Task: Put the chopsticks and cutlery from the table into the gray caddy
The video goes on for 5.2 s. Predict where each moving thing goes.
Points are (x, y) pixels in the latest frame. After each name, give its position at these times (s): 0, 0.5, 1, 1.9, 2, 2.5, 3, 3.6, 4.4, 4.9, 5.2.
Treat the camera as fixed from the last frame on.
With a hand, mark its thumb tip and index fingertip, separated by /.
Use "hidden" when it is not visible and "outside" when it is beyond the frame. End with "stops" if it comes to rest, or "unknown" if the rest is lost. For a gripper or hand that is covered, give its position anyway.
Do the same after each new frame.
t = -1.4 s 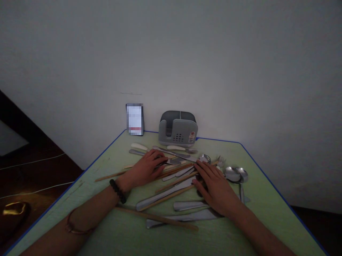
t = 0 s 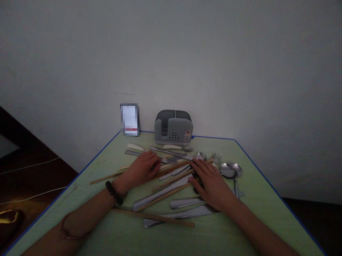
wooden chopstick: (154, 217) (154, 217) (154, 217) (156, 212) (155, 209) (156, 205) (164, 198) (168, 208) (171, 206) stops
steel table knife: (165, 192) (165, 192) (165, 192) (171, 187) (169, 188) (171, 186) (175, 183) (171, 186) stops
left hand: (160, 164)/(160, 165) (160, 164)/(161, 165) (159, 164)/(160, 165) (168, 188)/(166, 186) (166, 185)/(165, 183) (168, 191)/(169, 186) (166, 185)/(176, 173) (163, 174)/(165, 172) (161, 166)/(161, 167) (163, 148)/(163, 151) (155, 159)/(154, 159)
right hand: (191, 177)/(189, 163) (191, 177)/(189, 162) (191, 177)/(190, 162) (179, 225)/(180, 212) (182, 209)/(183, 207) (187, 195)/(187, 195) (199, 183)/(193, 166) (199, 181)/(198, 173) (199, 173)/(196, 160) (194, 149)/(197, 156) (203, 159)/(201, 153)

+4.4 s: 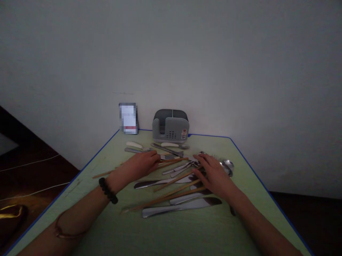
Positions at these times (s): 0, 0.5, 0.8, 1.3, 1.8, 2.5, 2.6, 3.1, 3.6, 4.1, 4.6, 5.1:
wooden chopstick: hidden hidden hidden hidden hidden (165, 156) (165, 155) (171, 159) (173, 155) (180, 145) (197, 145) (200, 143)
left hand: (158, 163)/(159, 164) (160, 146)/(160, 149) (153, 156)/(152, 156) (157, 144)/(153, 141) (156, 151)/(155, 146) (153, 160)/(153, 158) (154, 158)/(153, 156) (156, 167)/(158, 166) (168, 159)/(168, 161) (161, 147)/(159, 151) (170, 145)/(163, 152) (161, 145)/(159, 149)
right hand: (194, 169)/(191, 156) (189, 147)/(191, 153) (198, 156)/(197, 150) (189, 149)/(190, 146) (190, 157)/(188, 148) (195, 163)/(193, 160) (196, 161)/(194, 157) (189, 160)/(188, 154) (176, 153)/(177, 154) (197, 144)/(198, 150) (182, 146)/(181, 150) (183, 143)/(182, 146)

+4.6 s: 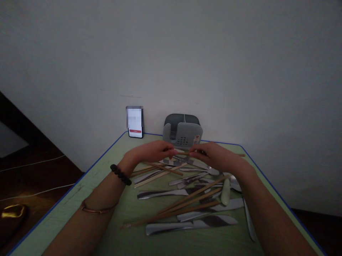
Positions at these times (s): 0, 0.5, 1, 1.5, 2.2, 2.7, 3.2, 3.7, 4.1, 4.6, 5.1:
wooden chopstick: (208, 153) (212, 151) (213, 158) (212, 157) (202, 138) (205, 125) (261, 105) (194, 103) (188, 108) stops
left hand: (178, 152)/(169, 159) (169, 151)/(166, 156) (173, 153)/(171, 156) (175, 157)/(173, 162) (169, 148)/(169, 152) (181, 150)/(180, 158) (168, 133)/(168, 135) (170, 140)/(167, 121) (171, 143)/(168, 121) stops
right hand: (191, 154)/(189, 157) (192, 150)/(191, 153) (187, 153)/(188, 161) (184, 156)/(188, 163) (202, 141)/(202, 142) (204, 124)/(206, 124) (278, 98)/(270, 105) (193, 102)/(192, 104) (189, 111)/(188, 110) (189, 112)/(186, 109) (187, 113)/(186, 114)

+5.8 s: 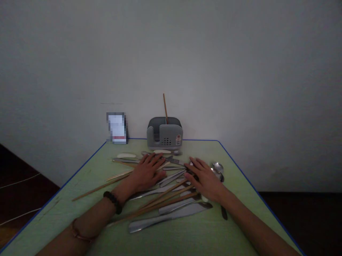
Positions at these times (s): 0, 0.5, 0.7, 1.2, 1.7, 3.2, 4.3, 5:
wooden chopstick: hidden hidden hidden hidden hidden (161, 172) (179, 168) (177, 168)
left hand: (165, 172)/(167, 159) (167, 183)/(172, 171) (164, 182)/(171, 173) (164, 178)/(167, 169) (163, 176)/(166, 170) (155, 172)/(153, 171) (159, 171)/(156, 175) (154, 171)/(159, 172)
right hand: (187, 173)/(185, 163) (193, 181)/(193, 165) (194, 173)/(193, 161) (193, 172)/(194, 161) (197, 173)/(200, 158) (184, 182)/(182, 167) (199, 165)/(202, 169) (195, 169)/(193, 168)

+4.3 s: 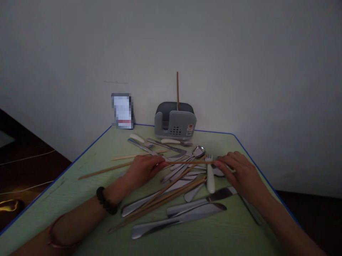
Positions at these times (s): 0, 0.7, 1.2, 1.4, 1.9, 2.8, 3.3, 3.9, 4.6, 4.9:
wooden chopstick: (192, 163) (190, 162) (190, 164) (189, 164) (189, 164) (189, 165) (189, 165) (190, 165) (208, 166) (207, 165)
left hand: (167, 163)/(163, 166) (162, 162)/(167, 163) (163, 163)/(164, 167) (161, 164)/(162, 169) (161, 165)/(161, 169) (161, 167)/(161, 171) (160, 168)/(161, 172) (159, 168)/(163, 171) (163, 159)/(165, 154) (163, 162)/(163, 159)
right hand: (217, 162)/(217, 166) (209, 165)/(206, 163) (209, 165)/(207, 163) (209, 166)/(205, 164) (209, 166)/(206, 163) (208, 166)/(206, 164) (208, 166)/(207, 164) (209, 166)/(206, 164) (208, 167)/(202, 161) (208, 168)/(202, 162)

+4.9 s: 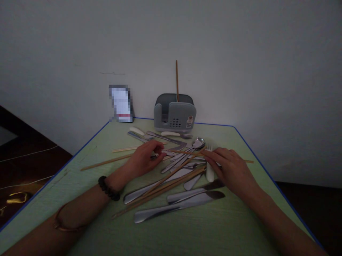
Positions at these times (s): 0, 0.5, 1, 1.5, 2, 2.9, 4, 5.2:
wooden chopstick: (206, 156) (212, 158) (217, 100) (222, 100) (233, 76) (180, 85) stops
left hand: (163, 153)/(162, 151) (165, 155)/(163, 160) (166, 95)/(159, 112) (170, 103)/(172, 108) (165, 95)/(167, 101) (164, 117)/(162, 102) (170, 129)/(170, 121) (148, 160)/(147, 158)
right hand: (207, 158)/(201, 153) (204, 159)/(197, 155) (182, 102)/(179, 106) (186, 105)/(183, 106) (226, 77)/(222, 76) (177, 83)/(176, 86) (200, 144)/(194, 136) (203, 159)/(200, 157)

